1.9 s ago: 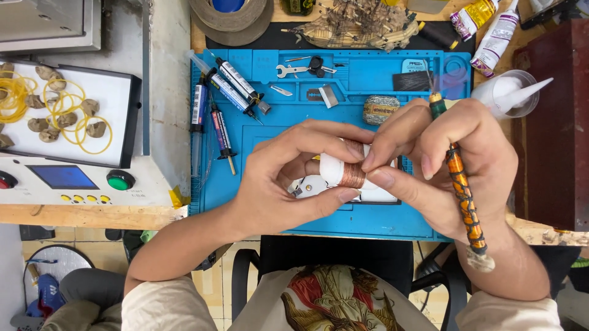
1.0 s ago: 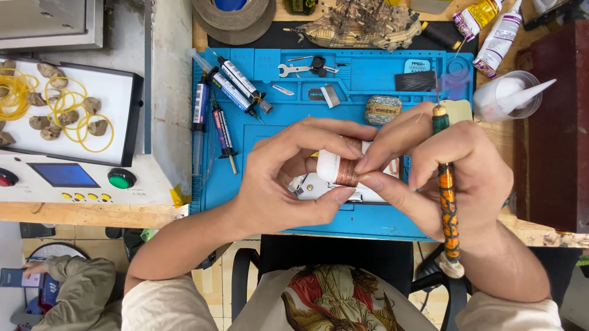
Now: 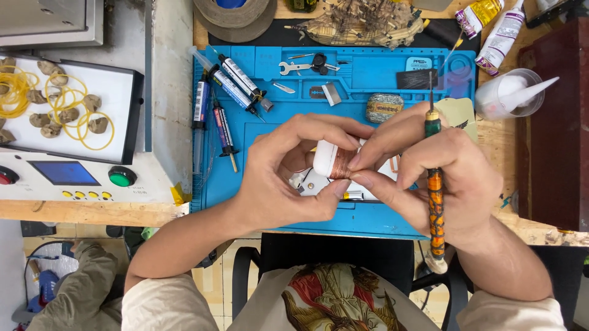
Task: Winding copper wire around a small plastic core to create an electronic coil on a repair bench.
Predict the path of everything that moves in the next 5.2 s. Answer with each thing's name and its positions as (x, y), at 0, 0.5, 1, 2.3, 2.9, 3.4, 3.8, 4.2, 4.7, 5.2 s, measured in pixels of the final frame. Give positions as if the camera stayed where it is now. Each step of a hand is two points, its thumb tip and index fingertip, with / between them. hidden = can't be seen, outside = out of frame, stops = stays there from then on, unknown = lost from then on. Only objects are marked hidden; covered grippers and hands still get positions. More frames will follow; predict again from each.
white earbud case wound with copper wire: (342, 161) (343, 157) (343, 155) (353, 127) (355, 129) (353, 134) (354, 135) (340, 125) (329, 133) (333, 137)
craft knife with orange patterned handle: (435, 187) (437, 185) (440, 183) outside (509, 190) (500, 175) (516, 181) (569, 159) (489, 196) (456, 213)
left hand: (351, 184)/(349, 147) (349, 179)/(347, 140) (350, 181)/(343, 137) (353, 140)/(345, 96) (356, 139)/(349, 99) (357, 148)/(348, 105) (357, 148)/(348, 105) (344, 141)/(327, 90) (338, 160)/(306, 97) (340, 169)/(314, 103)
right hand: (364, 176)/(403, 182) (364, 175)/(405, 177) (361, 173)/(404, 174) outside (473, 158)/(479, 150) (467, 147)/(469, 138) (483, 150)/(481, 140) (491, 139)/(493, 117) (428, 194)/(414, 171) (402, 213)/(389, 187)

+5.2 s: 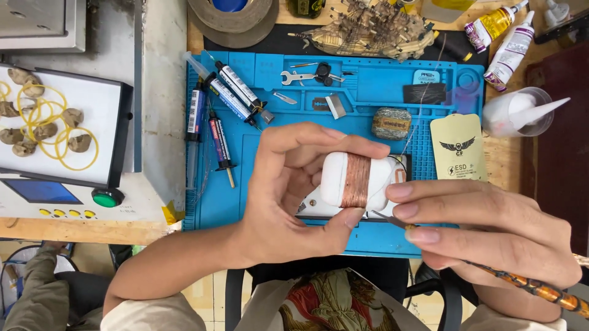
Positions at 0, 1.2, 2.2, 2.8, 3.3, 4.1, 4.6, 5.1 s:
craft knife with orange patterned handle: (492, 270) (483, 267) (481, 263) (481, 263) (485, 264) (479, 269) stops
right hand: (427, 261)/(414, 233) (421, 255)/(409, 228) (419, 258)/(406, 227) (421, 256)/(401, 226) (415, 259)/(398, 223) (410, 262)/(399, 228) (410, 265)/(396, 227) (413, 258)/(401, 229)

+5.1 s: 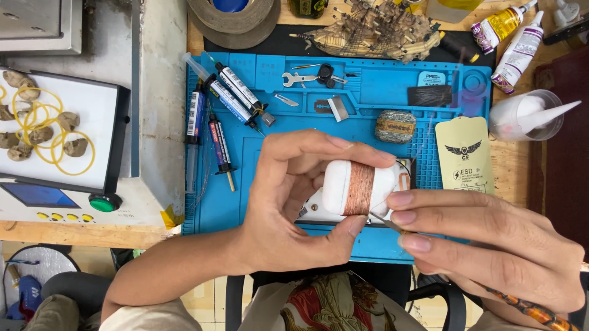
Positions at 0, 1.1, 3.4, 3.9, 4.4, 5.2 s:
white earbud case wound with copper wire: (359, 188) (358, 189) (337, 111) (346, 152) (352, 158) (372, 147)
craft knife with orange patterned handle: (484, 287) (483, 286) hidden hidden (490, 115) (582, 162)
left hand: (364, 218)/(339, 153) (363, 219)/(338, 155) (351, 131)/(290, 41) (349, 178)/(313, 83) (362, 175)/(331, 95) (382, 167)/(349, 92)

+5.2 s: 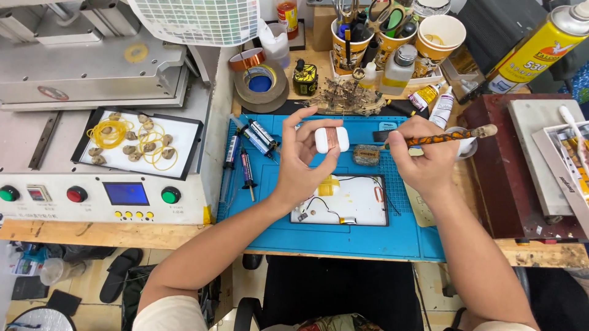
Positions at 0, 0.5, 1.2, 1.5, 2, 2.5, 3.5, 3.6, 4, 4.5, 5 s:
white earbud case wound with copper wire: (331, 140) (332, 140) (336, 144) (341, 150) (347, 151) stops
craft knife with orange patterned handle: (434, 139) (432, 139) (478, 136) (440, 143) (404, 157) stops
left hand: (340, 154)/(315, 111) (341, 153)/(316, 110) (343, 158)/(318, 114) (349, 167)/(324, 119) (352, 164)/(329, 115) stops
right hand: (389, 126)/(391, 144) (388, 126)/(389, 144) (440, 126)/(411, 124) (423, 119)/(401, 123) (366, 155)/(392, 149) (361, 158)/(389, 150) stops

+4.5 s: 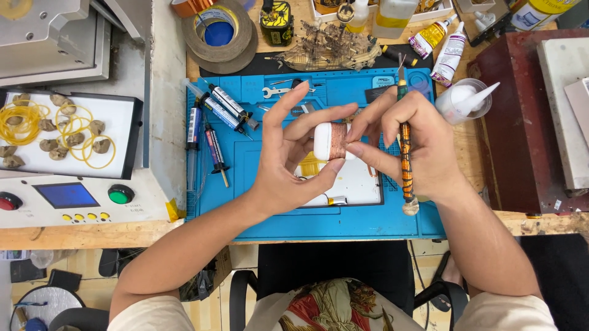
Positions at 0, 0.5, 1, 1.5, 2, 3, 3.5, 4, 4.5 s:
white earbud case wound with copper wire: (337, 142) (336, 142) (337, 142) (337, 142) (342, 140) (340, 127) (337, 130) stops
left hand: (341, 158)/(306, 90) (341, 159)/(307, 90) (341, 159)/(307, 92) (342, 158)/(307, 89) (343, 160)/(288, 74) (339, 154)/(332, 95) (339, 153)/(333, 98) (337, 153)/(334, 101) (336, 154)/(333, 103)

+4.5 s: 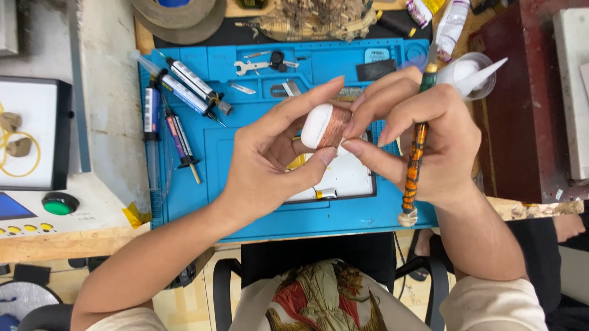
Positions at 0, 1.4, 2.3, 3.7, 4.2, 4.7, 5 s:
white earbud case wound with copper wire: (332, 128) (336, 131) (332, 134) (321, 119) (315, 108) (317, 115) (318, 121)
craft knife with orange patterned handle: (420, 138) (430, 138) (425, 143) (560, 138) (481, 181) (454, 160) (483, 173)
left hand: (332, 154)/(329, 88) (337, 155)/(335, 95) (335, 156)/(337, 95) (325, 129)/(319, 72) (318, 119)/(311, 65) (320, 127)/(315, 71) (318, 134)/(313, 69)
right hand: (348, 144)/(392, 135) (357, 146)/(399, 133) (353, 152)/(392, 144) outside/(500, 20) (452, 148)/(458, 141) (423, 139)/(428, 126) (446, 139)/(455, 123)

